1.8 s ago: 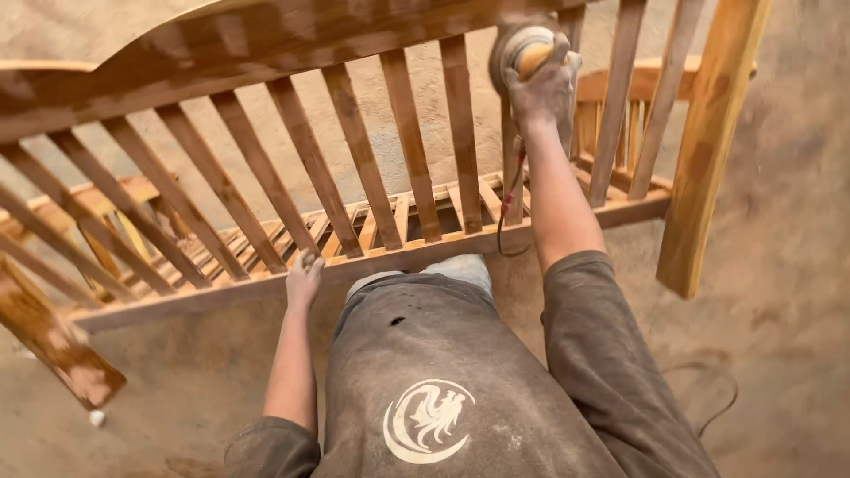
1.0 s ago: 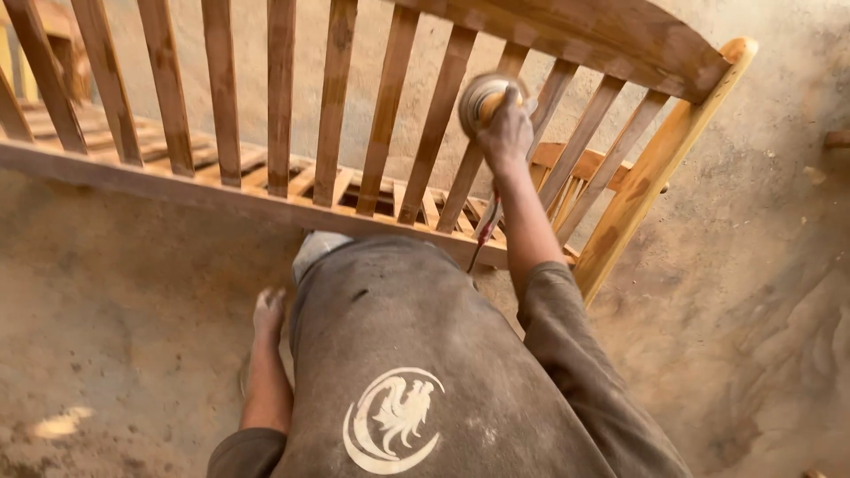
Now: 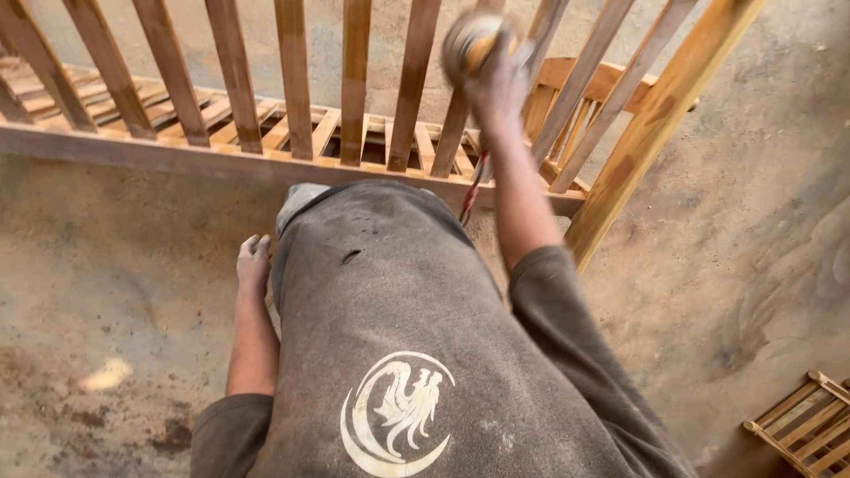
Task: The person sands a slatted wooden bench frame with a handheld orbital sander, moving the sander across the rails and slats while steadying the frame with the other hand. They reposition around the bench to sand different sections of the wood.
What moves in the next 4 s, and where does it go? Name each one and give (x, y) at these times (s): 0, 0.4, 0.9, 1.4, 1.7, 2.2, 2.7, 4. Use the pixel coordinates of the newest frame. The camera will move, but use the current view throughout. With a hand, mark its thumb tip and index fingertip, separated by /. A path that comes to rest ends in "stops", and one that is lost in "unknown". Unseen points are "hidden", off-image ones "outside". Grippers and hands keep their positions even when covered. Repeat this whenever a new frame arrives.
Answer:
orange and grey orbital sander: (478, 49) (481, 54) outside (463, 114) (480, 74) (465, 109) (488, 56) (470, 98)
left hand: (270, 228)/(260, 227) (277, 210)/(264, 205) (274, 215)/(276, 218) (284, 232)/(276, 231) (280, 224)/(274, 203) (284, 220)/(276, 210) (268, 216)/(259, 213) (268, 251)/(258, 245)
right hand: (467, 68)/(512, 19) (474, 78)/(510, 34) outside (450, 130)/(486, 94) (467, 100)/(506, 63) (451, 120)/(488, 87) (472, 72)/(515, 34) (465, 101)/(499, 71)

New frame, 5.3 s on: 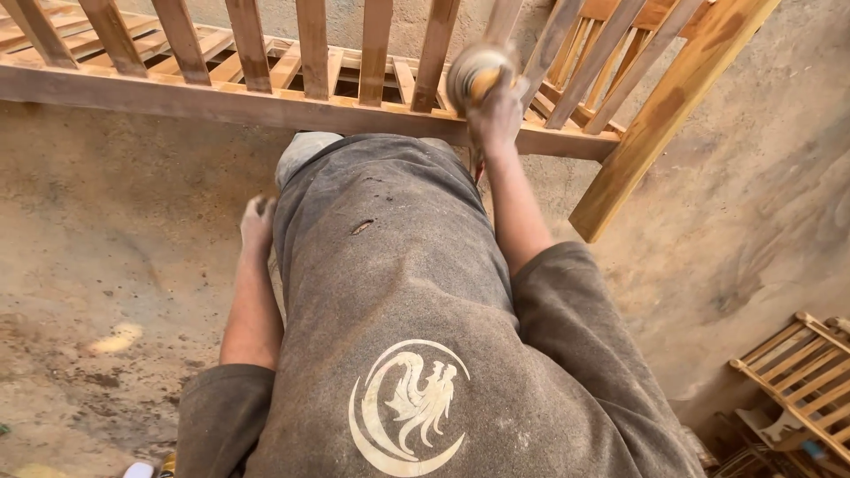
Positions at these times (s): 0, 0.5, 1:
orange and grey orbital sander: (479, 81) (496, 18) (499, 22)
left hand: (276, 192)/(263, 187) (282, 160)/(269, 152) (303, 223)/(292, 220)
right hand: (469, 94)/(508, 62) (501, 15)/(516, 0) (493, 29)/outside

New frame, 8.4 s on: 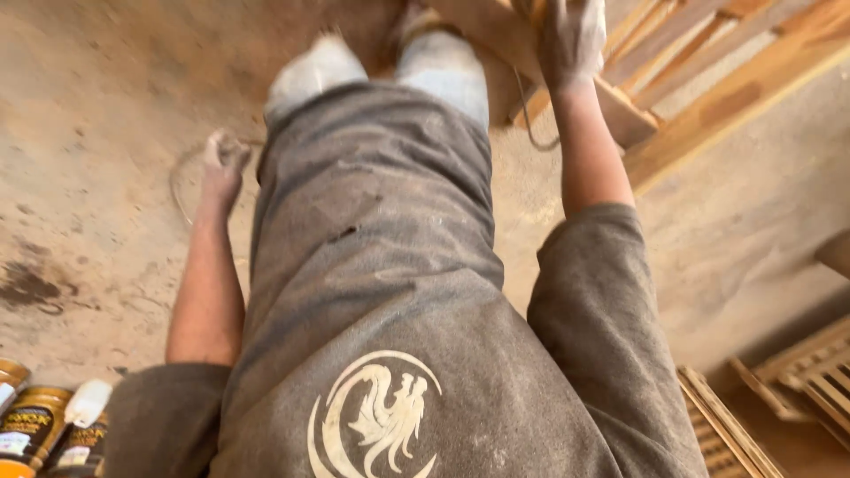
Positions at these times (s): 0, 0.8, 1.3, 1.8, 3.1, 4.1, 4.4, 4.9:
orange and grey orbital sander: (547, 13) (519, 2) outside outside outside (378, 20) outside outside
left hand: (249, 142)/(228, 122) (248, 126)/(223, 106) (218, 122)/(190, 99) (215, 173)/(195, 155) (189, 150)/(174, 132) outside (70, 151)/(56, 139) (86, 64)/(62, 31)
right hand: (557, 9)/outside (516, 21)/outside unknown

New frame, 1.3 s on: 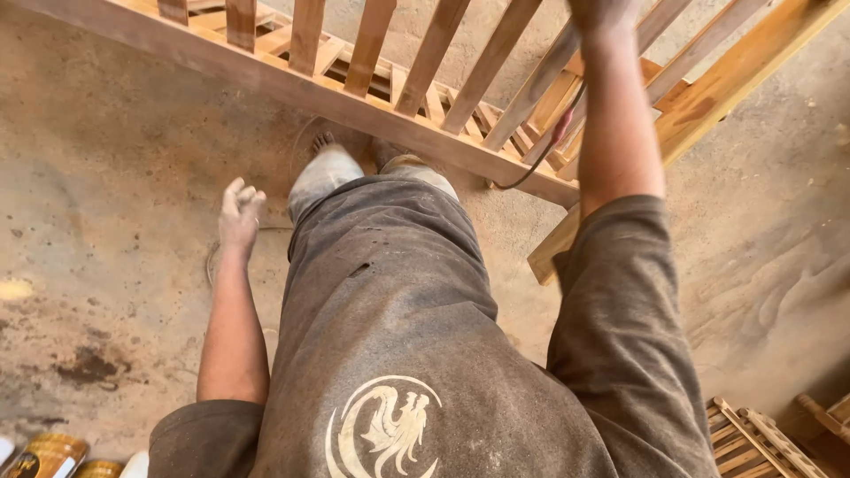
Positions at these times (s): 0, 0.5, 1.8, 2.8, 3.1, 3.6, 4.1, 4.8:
orange and grey orbital sander: (503, 60) (494, 60) (505, 9) (392, 92) (427, 25) outside outside outside
left hand: (263, 192)/(240, 177) (261, 237)/(243, 224) (239, 220)/(227, 206) (93, 177)/(81, 160) (144, 231)/(134, 222) (161, 159)/(144, 136) (159, 175)/(147, 161) (174, 214)/(166, 206)

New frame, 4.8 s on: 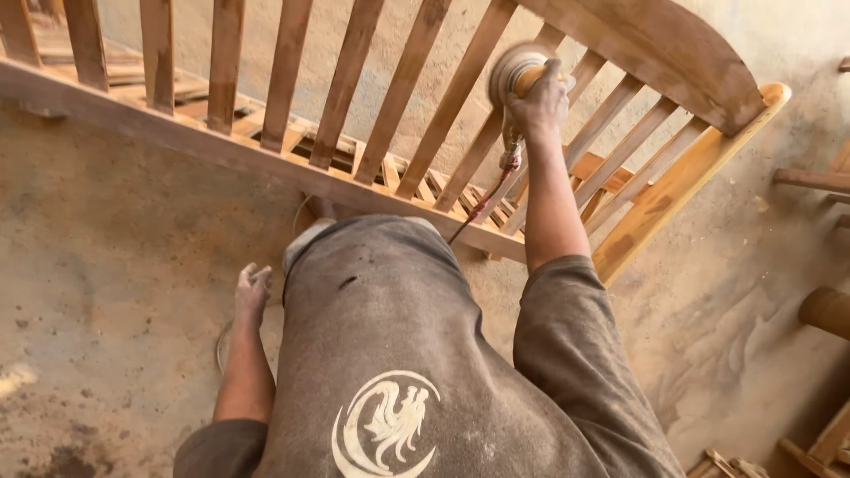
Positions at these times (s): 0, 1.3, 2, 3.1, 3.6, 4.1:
orange and grey orbital sander: (523, 77) (536, 67) (541, 79) (475, 155) (485, 153) (499, 109)
left hand: (271, 262)/(256, 257) (286, 247)/(272, 240) (287, 244)/(269, 237) (502, 201)/(496, 143) (505, 195)/(508, 140) (536, 143)/(534, 94)
right hand: (513, 100)/(549, 65) (526, 94)/(570, 39) (531, 102)/(574, 67) (467, 163)/(485, 150) (486, 147)/(514, 132) (510, 118)/(531, 105)

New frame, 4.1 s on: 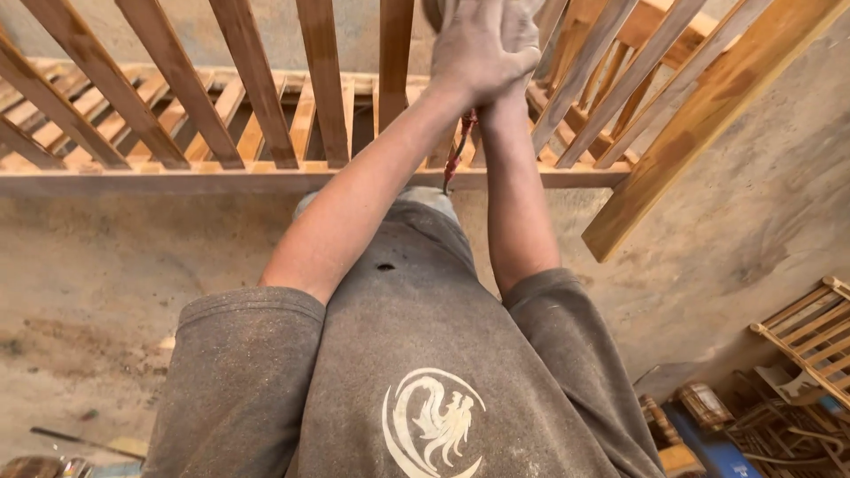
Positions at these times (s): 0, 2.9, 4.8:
orange and grey orbital sander: (465, 11) (459, 94) (442, 114)
left hand: (527, 49)/outside (499, 135)/(479, 84) (475, 150)/(465, 100)
right hand: (484, 17)/outside (465, 102)/(484, 75) (450, 122)/(467, 98)

